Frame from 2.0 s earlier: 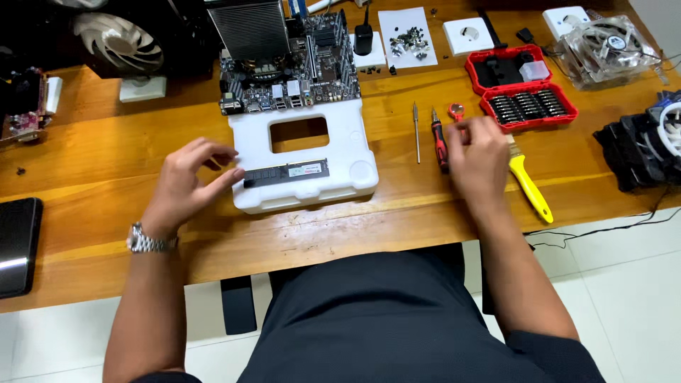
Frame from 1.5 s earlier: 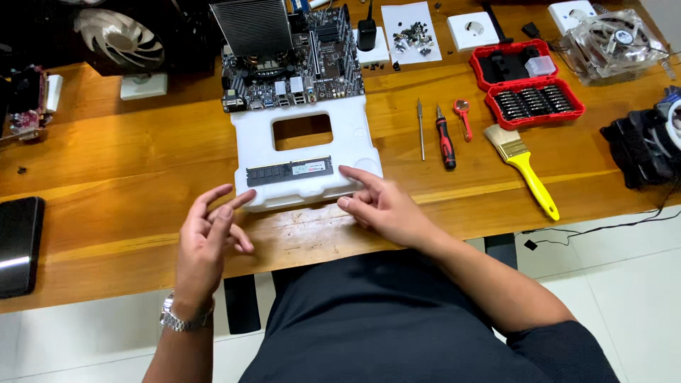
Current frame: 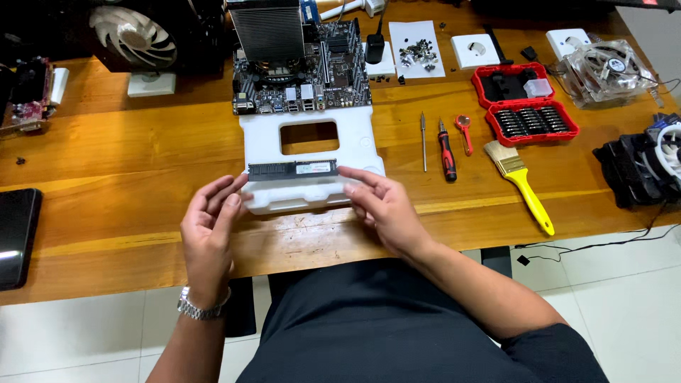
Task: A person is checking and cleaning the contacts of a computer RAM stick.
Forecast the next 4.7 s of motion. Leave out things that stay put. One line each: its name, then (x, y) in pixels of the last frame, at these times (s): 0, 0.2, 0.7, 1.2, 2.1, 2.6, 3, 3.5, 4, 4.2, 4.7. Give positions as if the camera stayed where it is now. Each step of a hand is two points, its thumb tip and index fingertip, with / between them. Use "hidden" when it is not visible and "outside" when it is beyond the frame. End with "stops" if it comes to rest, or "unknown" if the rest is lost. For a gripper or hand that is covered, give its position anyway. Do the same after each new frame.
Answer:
black RAM stick: (293, 169) (304, 149) (329, 93) (331, 103) (332, 110) (335, 110) (338, 125) (345, 138) (345, 142) (345, 141) (342, 136)
left hand: (234, 197)/(229, 178) (258, 174)/(240, 162) (287, 101)/(276, 88) (293, 114)/(288, 109) (290, 114)/(288, 111) (289, 113)/(287, 110) (278, 133)/(276, 130) (278, 154)/(278, 152) (278, 154)/(279, 152) (279, 153)/(281, 152) (278, 146)/(278, 147)
right hand: (347, 189)/(339, 169) (358, 166)/(356, 144) (379, 101)/(383, 95) (374, 107)/(381, 96) (382, 110)/(372, 109) (386, 108)/(373, 108) (401, 120)/(381, 119) (416, 128)/(387, 130) (420, 138)/(388, 134) (420, 139)/(387, 134) (409, 131)/(388, 131)

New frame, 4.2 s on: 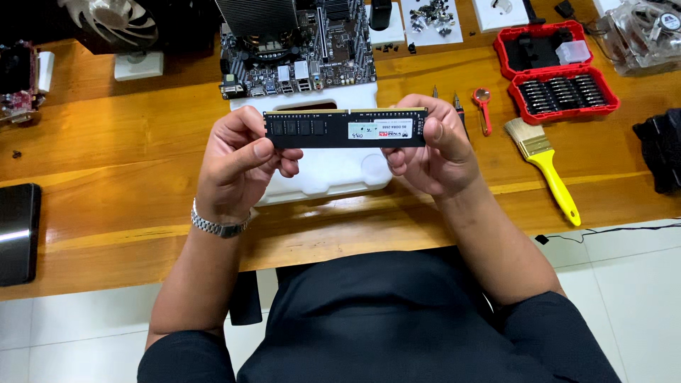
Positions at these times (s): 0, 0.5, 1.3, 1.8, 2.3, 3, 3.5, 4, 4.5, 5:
black RAM stick: (345, 128) (341, 121) (334, 106) (369, 120) (383, 117) (372, 103) (440, 133) (444, 139) (440, 223) (445, 264)
left hand: (268, 145)/(272, 142) (267, 137)/(268, 136) (343, 124)/(338, 128) (381, 155)/(369, 157) (405, 155)/(392, 157) (385, 134)/(374, 132) (440, 149)/(437, 153) (442, 152)/(439, 157) (438, 234)/(434, 234) (436, 273)/(430, 271)
right hand: (432, 124)/(392, 117) (419, 114)/(394, 113) (409, 150)/(404, 164) (447, 258)/(470, 279) (452, 248)/(454, 237) (449, 252)/(449, 244) (459, 260)/(451, 242) (460, 243)/(453, 242) (444, 287)/(444, 264) (452, 280)/(442, 284)

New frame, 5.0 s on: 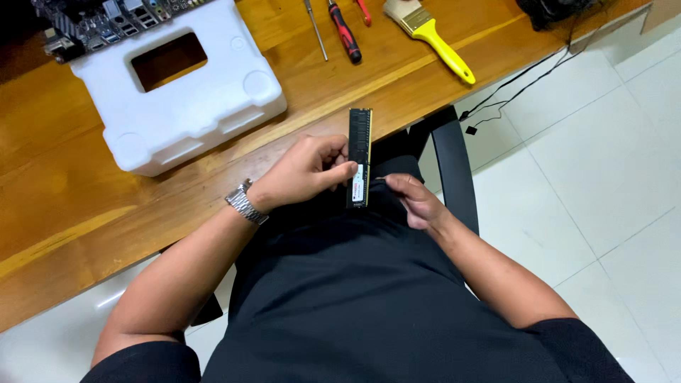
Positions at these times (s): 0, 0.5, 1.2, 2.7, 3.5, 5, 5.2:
black RAM stick: (360, 157) (342, 153) (356, 161) (352, 160) (349, 152) (345, 131) (344, 129)
left hand: (354, 169)/(349, 170) (339, 165)/(335, 168) (350, 171)/(341, 172) (345, 171)/(340, 171) (344, 163)/(341, 165) (337, 141)/(331, 153) (332, 137)/(324, 150)
right hand: (387, 182)/(378, 189) (371, 204)/(368, 194) (366, 186)/(361, 182) (365, 180)/(360, 180) (367, 176)/(361, 173) (368, 179)/(364, 182) (368, 177)/(360, 178)

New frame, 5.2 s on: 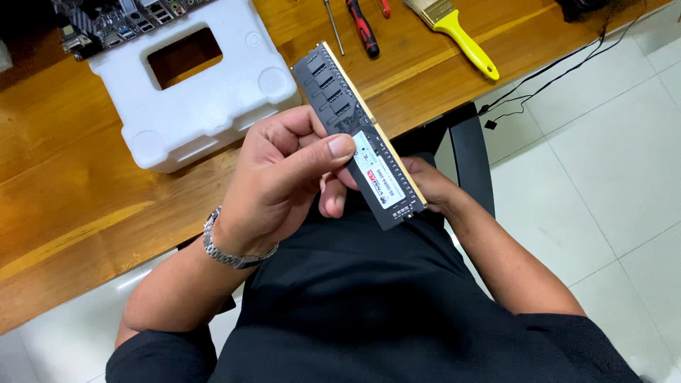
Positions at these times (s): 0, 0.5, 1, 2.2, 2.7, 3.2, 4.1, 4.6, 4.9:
black RAM stick: (359, 135) (352, 121) (376, 123) (393, 138) (400, 138) (360, 95) (412, 111) (418, 114) (415, 116)
left hand: (346, 144)/(338, 156) (336, 131)/(330, 143) (356, 132)/(349, 147) (371, 147)/(369, 155) (377, 147)/(380, 154) (354, 121)/(357, 111) (375, 119)/(374, 92) (382, 124)/(375, 96) (380, 126)/(374, 102)
right hand: (381, 176)/(372, 175) (379, 172)/(372, 169) (425, 221)/(409, 183) (458, 246)/(387, 137) (473, 245)/(391, 138) (457, 180)/(407, 98) (414, 91)/(388, 21) (508, 210)/(374, 27) (501, 210)/(373, 33)

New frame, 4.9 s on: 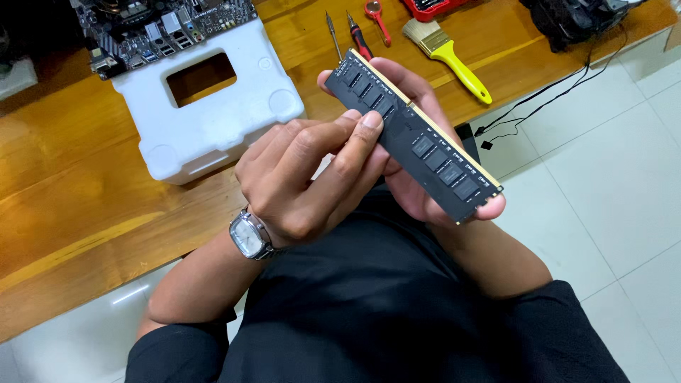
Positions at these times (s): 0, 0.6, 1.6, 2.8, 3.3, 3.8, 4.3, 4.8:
black RAM stick: (413, 135) (414, 140) (410, 142) (416, 140) (414, 138) (258, 43) (300, 70) (309, 107)
left hand: (381, 144)/(376, 122) (383, 148)/(378, 128) (382, 149)/(377, 128) (378, 146)/(385, 136) (372, 142)/(378, 130) (298, 71)/(281, 75) (306, 100)/(330, 91) (319, 149)/(349, 156)
right hand: (489, 218)/(376, 63) (448, 162)/(381, 66) (438, 144)/(377, 73) (486, 206)/(374, 77) (493, 219)/(376, 72) (401, 115)/(412, 80) (422, 120)/(403, 133) (462, 148)/(457, 155)

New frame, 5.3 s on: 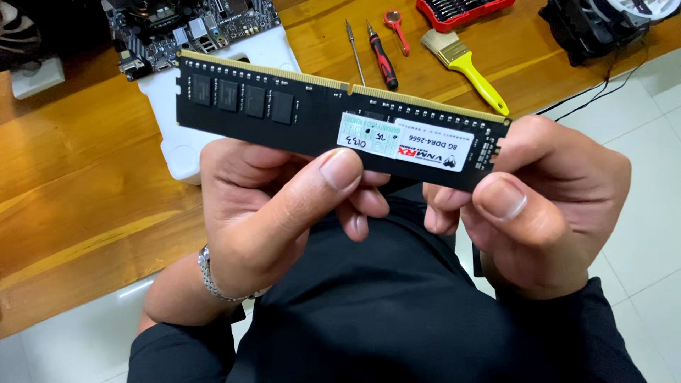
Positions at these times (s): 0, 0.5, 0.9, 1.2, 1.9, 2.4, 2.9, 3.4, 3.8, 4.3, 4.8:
black RAM stick: (342, 121) (347, 127) (348, 131) (340, 147) (348, 124) (340, 113) (344, 117) (321, 104) (326, 104) (322, 95) (323, 100)
left hand: (346, 165)/(376, 174) (352, 173)/(380, 181) (365, 183)/(392, 179) (372, 190)/(390, 190) (359, 169)/(381, 179) (345, 151)/(370, 171) (353, 155)/(372, 180) (331, 141)/(354, 148) (344, 146)/(362, 151) (343, 124)/(359, 150) (334, 113)/(358, 147)
right hand: (484, 183)/(490, 181) (498, 191)/(444, 175) (500, 165)/(445, 185) (490, 156)/(443, 174) (487, 154)/(439, 174) (474, 163)/(436, 155) (586, 79)/(490, 104) (522, 119)/(453, 128) (444, 139)/(438, 150) (436, 130)/(429, 149) (428, 139)/(423, 159)

